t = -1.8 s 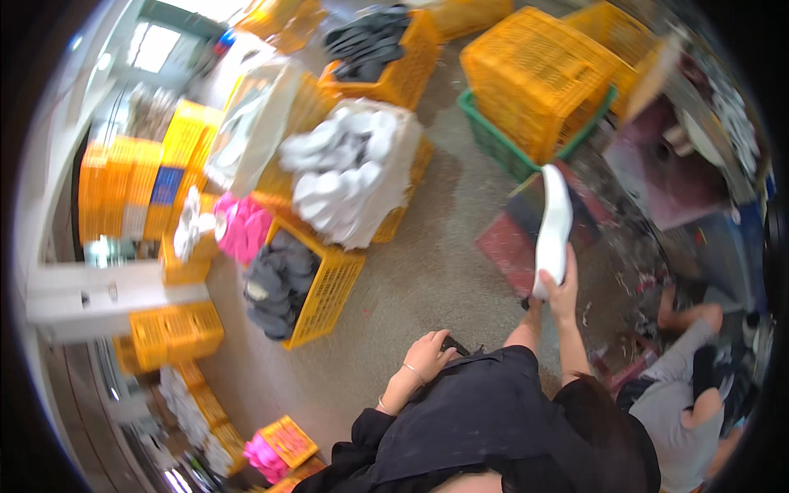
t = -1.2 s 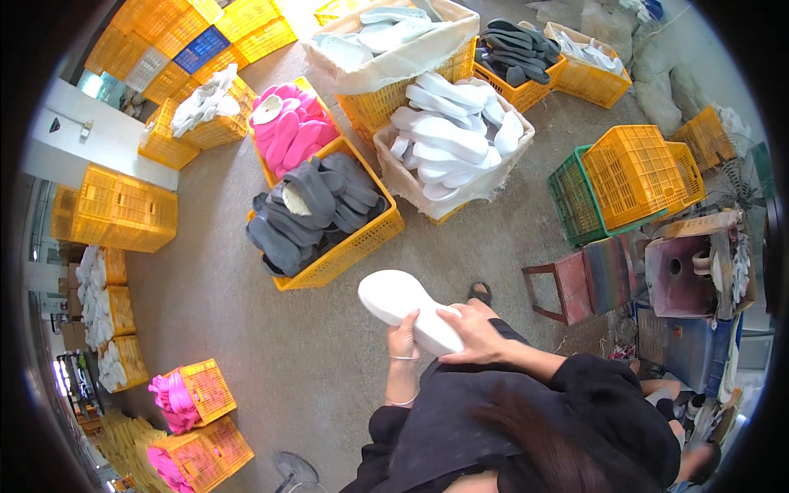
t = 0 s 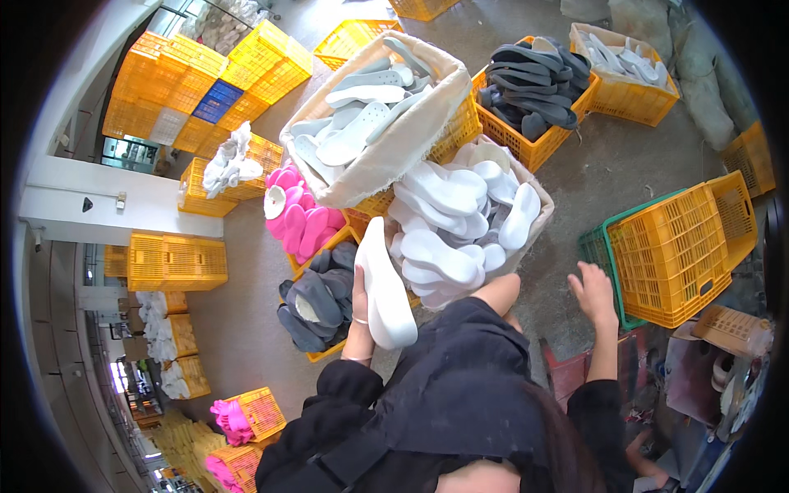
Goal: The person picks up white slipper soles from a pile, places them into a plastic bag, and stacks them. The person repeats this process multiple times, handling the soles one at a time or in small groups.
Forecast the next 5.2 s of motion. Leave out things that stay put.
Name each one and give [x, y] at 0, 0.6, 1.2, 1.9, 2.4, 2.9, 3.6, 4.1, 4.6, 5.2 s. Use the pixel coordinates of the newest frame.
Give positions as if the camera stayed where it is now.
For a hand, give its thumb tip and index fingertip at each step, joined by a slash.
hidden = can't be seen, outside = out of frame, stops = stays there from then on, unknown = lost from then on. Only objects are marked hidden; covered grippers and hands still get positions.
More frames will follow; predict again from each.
white slipper sole: [386, 285] [385, 268] [394, 240] [378, 146] [382, 159] [389, 143] [403, 103] [437, 62] outside outside
orange crate of dark grey soles: [535, 99] [535, 99] [535, 99] [535, 99] [535, 106] [544, 138] [581, 136] stops
left hand: [357, 263]/[382, 254] [353, 244]/[379, 234] [367, 214]/[395, 215] [365, 134]/[386, 135] [375, 136]/[388, 147] [385, 124]/[394, 138] [400, 93]/[413, 103] [430, 51]/[443, 58] outside outside
right hand: [572, 283]/[581, 268] [548, 285]/[557, 276] [542, 296]/[549, 292] [489, 175]/[492, 180] [508, 157]/[506, 159] [540, 210]/[538, 212] [482, 205]/[482, 209] [521, 139]/[523, 144] [487, 4]/[484, 9] outside

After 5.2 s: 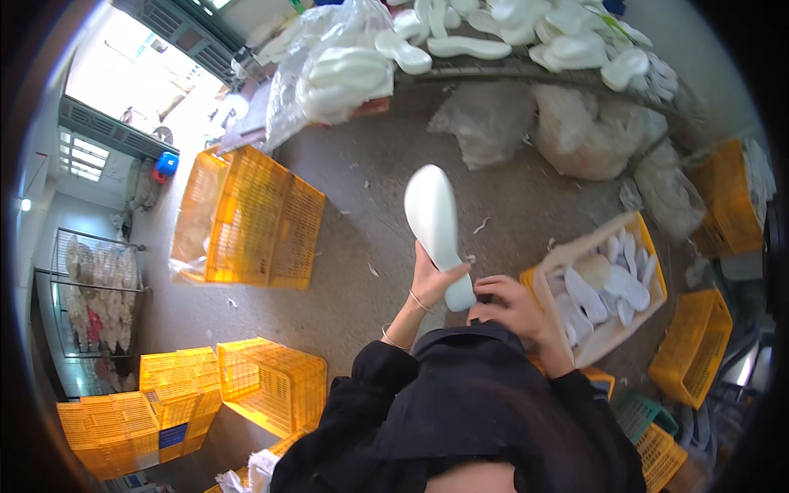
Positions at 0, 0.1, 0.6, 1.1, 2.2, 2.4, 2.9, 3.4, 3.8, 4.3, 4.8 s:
white slipper sole: [438, 234] [468, 202] [368, 27] [338, 60] hidden hidden hidden hidden hidden hidden hidden
large clear plastic bag: [323, 68] [323, 68] [323, 68] [333, 50] [337, 68] [333, 54] [336, 41] stops
stack of white slipper soles: [345, 74] [345, 74] [345, 74] [345, 53] [307, 48] [314, 51] hidden hidden hidden hidden hidden
white slipper sole: [404, 52] [404, 52] [404, 52] [404, 52] [404, 52] [404, 52] [393, 57] [379, 60] [406, 47] [399, 36] [372, 41]
white slipper sole: hidden [410, 27] [410, 27] [410, 27] [410, 27] [410, 27] [412, 36] [403, 53] [384, 85] [380, 76] [366, 77]
white slipper sole: hidden hidden hidden outside outside outside outside outside [403, 17] [385, 12] [341, 22]
white slipper sole: hidden hidden [419, 2] [419, 2] [419, 2] [419, 2] [419, 2] [419, 2] [419, 2] [419, 2] [399, 17]
left hand: [465, 267]/[439, 231] [451, 233]/[430, 190] [336, 89]/[326, 96] [307, 98]/[299, 97] [388, 46]/[385, 34] [385, 90]/[374, 88] [400, 78]/[395, 86] [374, 72]/[376, 80] [362, 62]/[381, 72] [361, 49]/[388, 56] [326, 55]/[343, 68]
right hand: [482, 302]/[484, 270] [511, 219]/[504, 198] [390, 47]/[393, 41] [368, 57]/[363, 44] [337, 54]/[331, 47] [338, 52]/[333, 48] [406, 33]/[407, 27] [418, 43]/[422, 43] [405, 42]/[423, 34] [416, 23]/[413, 19] [417, 25]/[411, 22]

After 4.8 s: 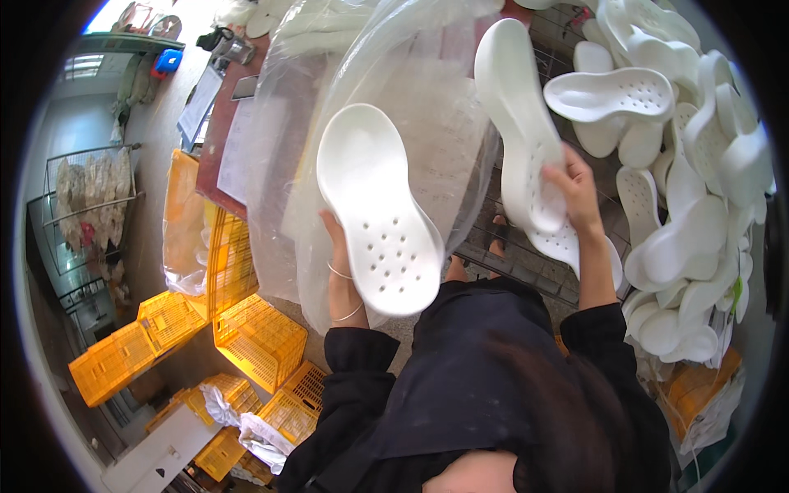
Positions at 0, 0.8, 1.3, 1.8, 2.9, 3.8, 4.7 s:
large clear plastic bag: [351, 148] [364, 136] [338, 108] [345, 123] [375, 135] [353, 140] [353, 140]
white slipper sole: [432, 246] [345, 151] [320, 134] [320, 135] [335, 111] hidden hidden
white slipper sole: [406, 204] [385, 169] [373, 174] [390, 172] [343, 111] hidden hidden
white slipper sole: [376, 210] [380, 132] [355, 127] [356, 121] [363, 67] hidden hidden
white slipper sole: [524, 123] [430, 154] [412, 144] [408, 137] [371, 54] hidden hidden
white slipper sole: [571, 250] [571, 250] [571, 250] [571, 250] [571, 250] [490, 177] [497, 242]
white slipper sole: [609, 95] [609, 95] [609, 95] [609, 95] [609, 95] [534, 231] [471, 221]
left hand: [338, 203]/[372, 190] [331, 189]/[313, 163] [274, 149]/[252, 110] [382, 234]/[375, 198] [336, 137]/[326, 129] [450, 193]/[465, 196] [466, 188]/[468, 191]
right hand: [542, 167]/[539, 135] [375, 209]/[397, 135] [378, 195]/[396, 123] [375, 198]/[387, 122] [421, 229]/[414, 220] [547, 238]/[570, 170] [648, 249]/[656, 248]

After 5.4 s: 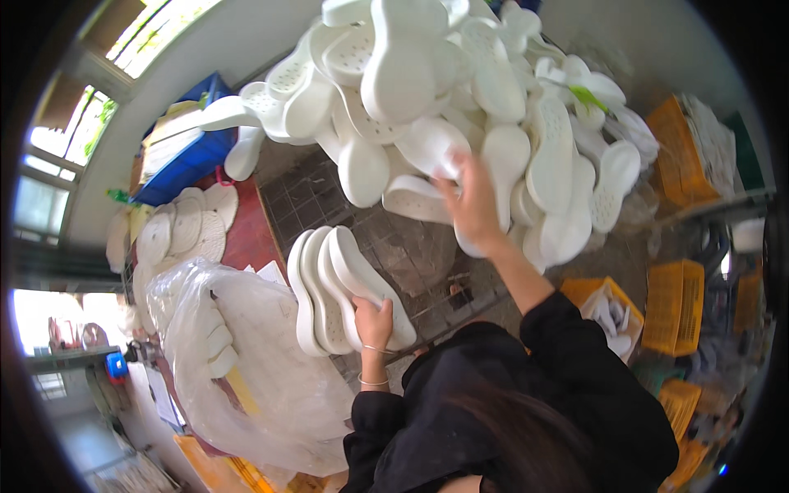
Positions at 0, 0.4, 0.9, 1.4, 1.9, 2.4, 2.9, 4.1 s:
white slipper sole: [303, 293] [300, 312] [300, 312] [300, 312] [300, 312] [300, 312] [300, 312] [304, 344]
white slipper sole: [323, 293] [327, 319] [327, 319] [327, 319] [327, 319] [327, 319] [327, 319] [325, 310]
white slipper sole: [367, 283] [363, 283] [308, 318] [316, 265] stops
white slipper sole: hidden [386, 188] [386, 188] [357, 202] [368, 229] [279, 393] [285, 430] [257, 406]
white slipper sole: hidden hidden hidden [407, 205] [388, 181] [276, 341] [274, 384] [241, 374]
left hand: [385, 301]/[358, 293] [372, 295]/[357, 284] [322, 323]/[295, 324] [372, 234]/[349, 226] [353, 246]/[362, 228] [290, 440]/[277, 400] [315, 427]/[308, 422] [330, 302]/[297, 297]
right hand: [428, 183]/[444, 165] [429, 175]/[429, 140] [385, 133]/[370, 116] [412, 77]/[416, 33] [475, 175]/[456, 130] [339, 330]/[304, 324] [329, 411]/[298, 375] [361, 279]/[343, 236]

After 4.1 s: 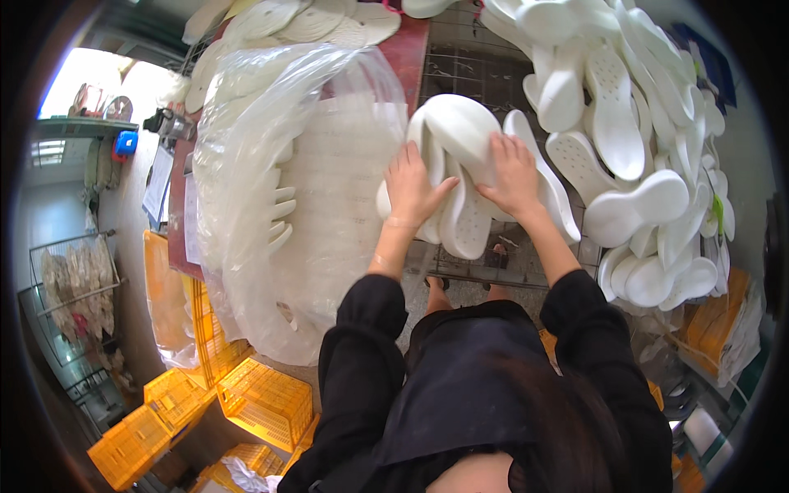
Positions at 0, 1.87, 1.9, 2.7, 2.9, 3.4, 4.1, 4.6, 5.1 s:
large clear plastic bag: [296, 203] [276, 222] [275, 221] [313, 202] [298, 193] stops
white slipper sole: [546, 173] [546, 173] [546, 173] [546, 173] [546, 173] [505, 218] [504, 239] [519, 219] [519, 219]
white slipper sole: hidden hidden hidden [616, 121] [616, 121] [616, 121] [604, 104] [450, 238] [478, 239]
white slipper sole: hidden hidden hidden hidden [582, 172] [582, 172] [582, 172] [540, 175] [458, 216]
left hand: [443, 182]/[409, 153] [261, 324]/[236, 306] [275, 318]/[250, 297] [282, 267]/[265, 242] [340, 246]/[325, 214] [492, 239]/[468, 213] [479, 225]/[486, 226] [446, 243]/[443, 232] [447, 201]/[465, 216]
right hand: [483, 183]/[501, 134] [263, 299]/[252, 262] [266, 289]/[256, 252] [417, 291]/[412, 285] [503, 243]/[512, 217] [621, 213]/[609, 189] [587, 170]/[627, 124] [588, 174]/[583, 149] [553, 147]/[559, 135]

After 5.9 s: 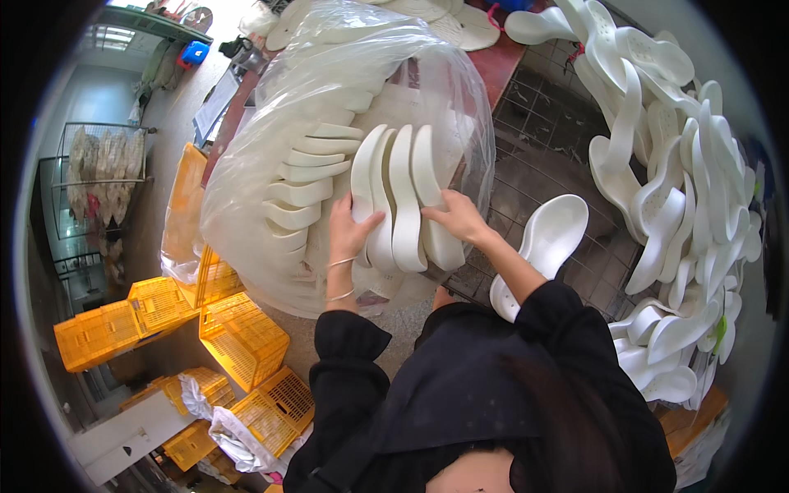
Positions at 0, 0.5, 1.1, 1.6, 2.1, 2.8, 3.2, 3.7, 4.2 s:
large clear plastic bag: [345, 160] [345, 160] [344, 191] [362, 167] stops
white slipper sole: [364, 185] [362, 269] [327, 302] [343, 288] hidden hidden hidden hidden hidden
white slipper sole: [401, 197] [388, 236] [341, 257] hidden hidden hidden hidden hidden hidden
white slipper sole: [432, 197] [410, 215] [365, 242] [340, 240] stops
white slipper sole: hidden hidden hidden hidden hidden [489, 228] [515, 262] [501, 260] [436, 180]
white slipper sole: hidden hidden hidden hidden hidden [574, 198] [488, 233] [467, 230] [485, 231]
white slipper sole: hidden hidden hidden hidden [616, 116] [616, 116] [625, 133] [600, 166] [600, 166]
white slipper sole: hidden hidden hidden hidden hidden [628, 61] [628, 61] [594, 43] [479, 126]
left hand: [371, 206]/[357, 194] [384, 284]/[376, 266] [326, 289]/[323, 282] [457, 313]/[441, 321] [525, 258]/[516, 244] [474, 223]/[473, 219] [455, 233]/[476, 231] [429, 214]/[451, 209] [455, 220]/[467, 216]
right hand: [420, 207]/[429, 193] [418, 254]/[425, 218] [383, 319]/[370, 281] [549, 252]/[569, 238] [625, 230]/[638, 217] [575, 226]/[571, 210] [599, 148]/[626, 135] [591, 73]/[583, 81] [607, 120]/[611, 95]

